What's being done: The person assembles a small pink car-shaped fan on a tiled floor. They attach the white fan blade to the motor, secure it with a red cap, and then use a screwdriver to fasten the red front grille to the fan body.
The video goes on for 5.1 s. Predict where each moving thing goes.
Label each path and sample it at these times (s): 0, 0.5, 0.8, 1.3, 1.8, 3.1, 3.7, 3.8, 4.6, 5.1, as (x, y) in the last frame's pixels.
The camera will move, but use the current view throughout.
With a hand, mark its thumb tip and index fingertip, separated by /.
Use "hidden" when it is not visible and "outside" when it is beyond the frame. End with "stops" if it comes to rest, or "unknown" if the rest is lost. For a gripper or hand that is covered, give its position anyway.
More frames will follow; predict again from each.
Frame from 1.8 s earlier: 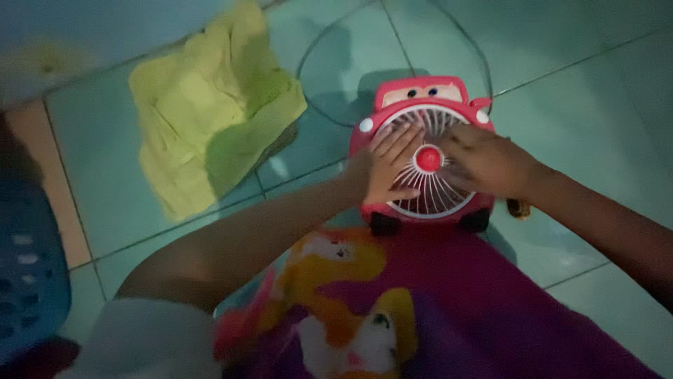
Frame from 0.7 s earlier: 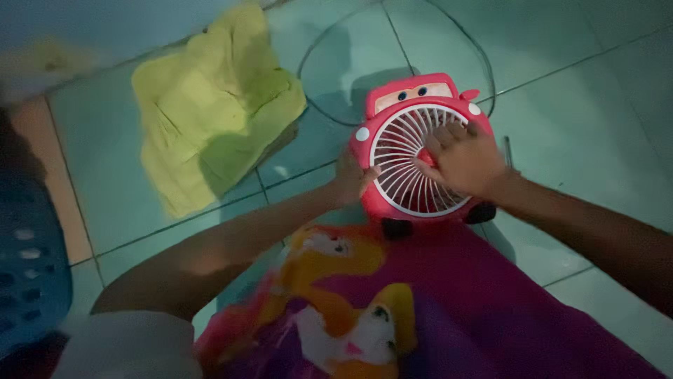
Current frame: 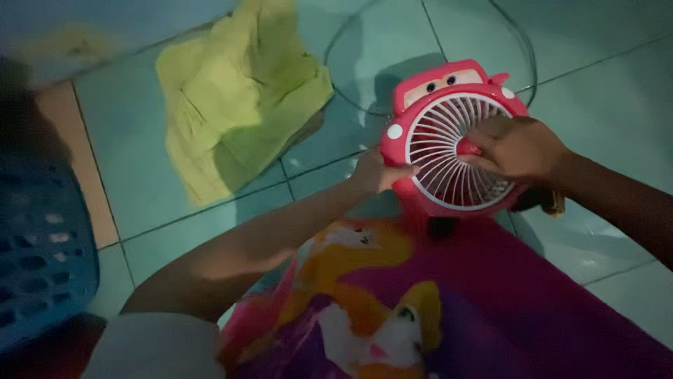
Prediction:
pink car-shaped fan: (459, 145) (451, 141) (438, 142) (440, 141) (437, 144) (438, 142) (435, 145) stops
left hand: (417, 168)/(407, 136) (404, 164)/(396, 159) (389, 159)/(383, 148) (389, 160)/(381, 154) (388, 162)/(382, 154) (389, 162)/(389, 145) (385, 163)/(383, 153) (385, 162)/(381, 155) (385, 159)/(375, 149) (385, 164)/(374, 150)
right hand: (464, 162)/(469, 134) (455, 156)/(466, 134) (449, 147)/(461, 148) (446, 145)/(464, 152) (446, 146)/(449, 146) (446, 146)/(469, 158) (445, 167)/(446, 128) (441, 164)/(442, 123) (436, 162)/(445, 132) (443, 164)/(441, 132)

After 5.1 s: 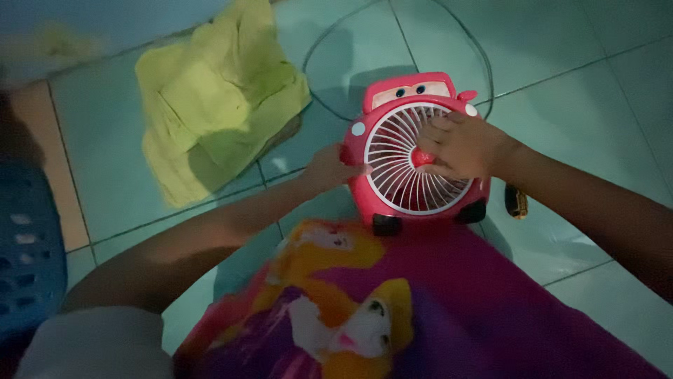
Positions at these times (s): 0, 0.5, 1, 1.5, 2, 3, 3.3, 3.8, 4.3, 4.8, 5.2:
pink car-shaped fan: (417, 154) (415, 152) (414, 150) (422, 145) (416, 137) (416, 142) (419, 143) (425, 144) (417, 141) (415, 139) (415, 145)
left hand: (370, 171)/(361, 157) (370, 169)/(358, 158) (372, 168)/(358, 151) (379, 168)/(365, 154) (377, 160)/(355, 160) (375, 160)/(359, 160) (390, 168)/(373, 178) (375, 165)/(368, 147) (383, 84)/(365, 64) (428, 72)/(400, 67) (422, 72)/(392, 75)
right hand: (426, 171)/(424, 140) (420, 172)/(423, 145) (416, 163)/(424, 139) (423, 152)/(438, 142) (418, 133)/(436, 133) (419, 143)/(433, 130) (428, 132)/(442, 126) (506, 102)/(515, 109) (541, 148)/(536, 151) (560, 203)/(564, 209) (563, 177)/(566, 177)

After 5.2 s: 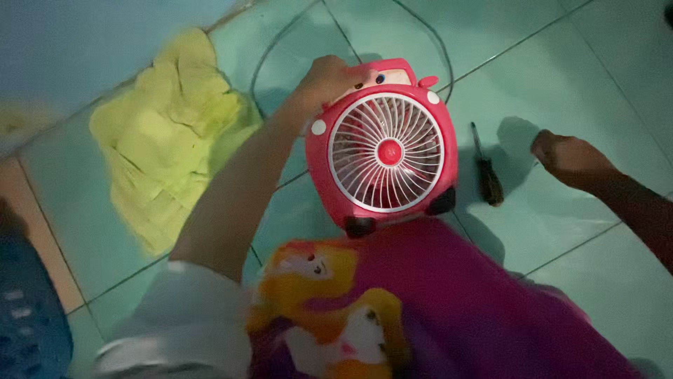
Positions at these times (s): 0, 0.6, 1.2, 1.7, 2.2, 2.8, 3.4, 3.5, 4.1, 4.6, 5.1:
pink car-shaped fan: (383, 148) (396, 108) (411, 78) (395, 141) (383, 136) stops
small metal screw: (535, 163) hidden hidden hidden hidden hidden hidden (434, 167) (413, 158) (409, 160) (430, 160)
left hand: (373, 77)/(347, 85) (412, 67)/(390, 41) (404, 110)/(398, 61) (386, 210)/(408, 185) (348, 196)/(376, 196) (365, 201)/(372, 198) (389, 188)/(377, 179) (401, 179)/(371, 174) (413, 154)/(395, 159) (407, 158)/(417, 138) (415, 167)/(426, 159)
right hand: (536, 152)/(539, 151) (480, 157)/(479, 159) (482, 168)/(483, 167) (516, 171)/(529, 179) (532, 181)/(541, 180) (529, 174)/(533, 169) (479, 165)/(474, 159) (446, 172)/(441, 163) (424, 163)/(414, 155) (425, 158)/(419, 154) (437, 160)/(435, 152)

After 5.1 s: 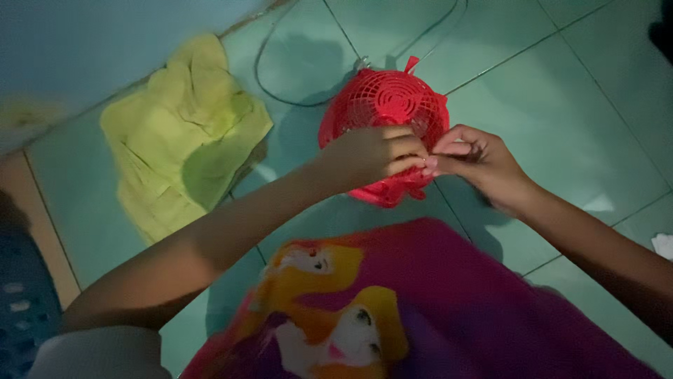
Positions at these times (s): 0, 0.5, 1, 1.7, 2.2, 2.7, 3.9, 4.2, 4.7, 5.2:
black and yellow screwdriver: hidden (480, 167) (513, 139) (449, 163) (447, 166) (446, 175) (445, 179) (444, 176) (446, 172) (444, 177)
small metal screw: (428, 161) hidden hidden (390, 134) (391, 135) (391, 142) (396, 127) (399, 122) (403, 115) (400, 126)
left hand: (413, 168)/(424, 159) (402, 143)/(401, 138) (390, 130)/(379, 127) (380, 128)/(389, 125) (378, 132)/(389, 129) (384, 139)/(393, 136) (392, 133)/(400, 125) (394, 130)/(402, 120) (398, 137)/(411, 120) (395, 137)/(404, 131)
right hand: (435, 161)/(433, 153) (484, 169)/(493, 175) (502, 159)/(503, 147) (438, 179)/(437, 172) (435, 186)/(431, 178) (434, 195)/(440, 198) (429, 202)/(447, 206) stops

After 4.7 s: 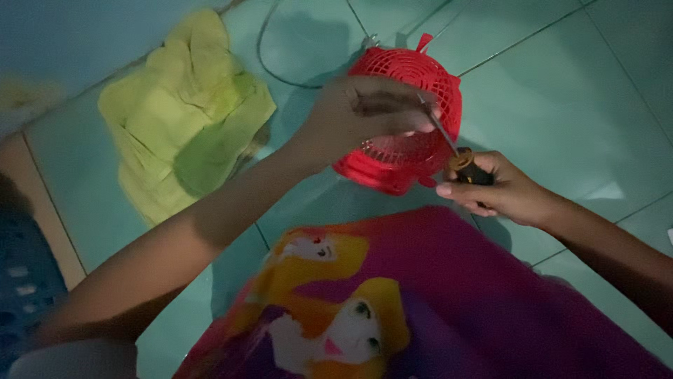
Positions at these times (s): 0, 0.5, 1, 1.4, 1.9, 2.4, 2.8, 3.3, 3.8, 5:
black and yellow screwdriver: (462, 160) (459, 165) (460, 171) (470, 161) (538, 139) (508, 154) (498, 157) (480, 161) (467, 163) (470, 183)
small metal screw: (421, 99) (416, 111) (413, 121) (422, 141) (430, 158) (436, 170) (440, 176) (431, 179) (430, 179) hidden
left hand: (414, 123)/(429, 104) (411, 123)/(420, 116) (409, 134)/(422, 125) (378, 157)/(388, 125) (387, 138)/(394, 86) (406, 156)/(422, 83) (406, 156)/(421, 85) (408, 154)/(421, 85) (411, 155)/(424, 86) (429, 145)/(447, 84)
right hand: (445, 189)/(462, 190) (444, 194)/(462, 195) (443, 199)/(462, 203) (460, 183)/(472, 189) (554, 155)/(551, 142) (533, 156)/(524, 144) (508, 155)/(512, 153) (485, 165)/(491, 156) (467, 171)/(474, 152) (489, 200)/(498, 174)

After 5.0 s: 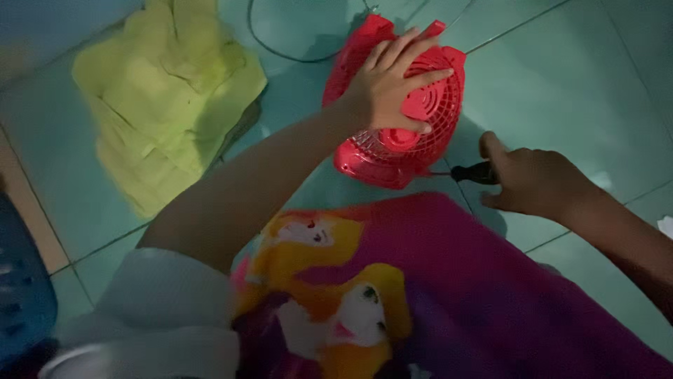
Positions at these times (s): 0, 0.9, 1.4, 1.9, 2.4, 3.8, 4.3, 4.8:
pink car-shaped fan: (394, 103) (382, 105) (385, 108) (384, 110) (385, 112) (379, 113) stops
black and yellow screwdriver: (466, 174) (460, 175) (466, 153) (469, 151) (475, 152) (473, 148) (470, 154) (476, 156)
left hand: (426, 134)/(448, 71) (424, 134)/(444, 90) (436, 120)/(443, 77) (435, 121)/(441, 77) (435, 124)/(441, 79) stops
right hand: (484, 191)/(495, 166) (473, 177)/(505, 173) (477, 152)/(504, 149) (485, 156)/(499, 144) (490, 163)/(494, 137) (490, 152)/(502, 137) (480, 167)/(487, 142) (487, 157)/(519, 172)

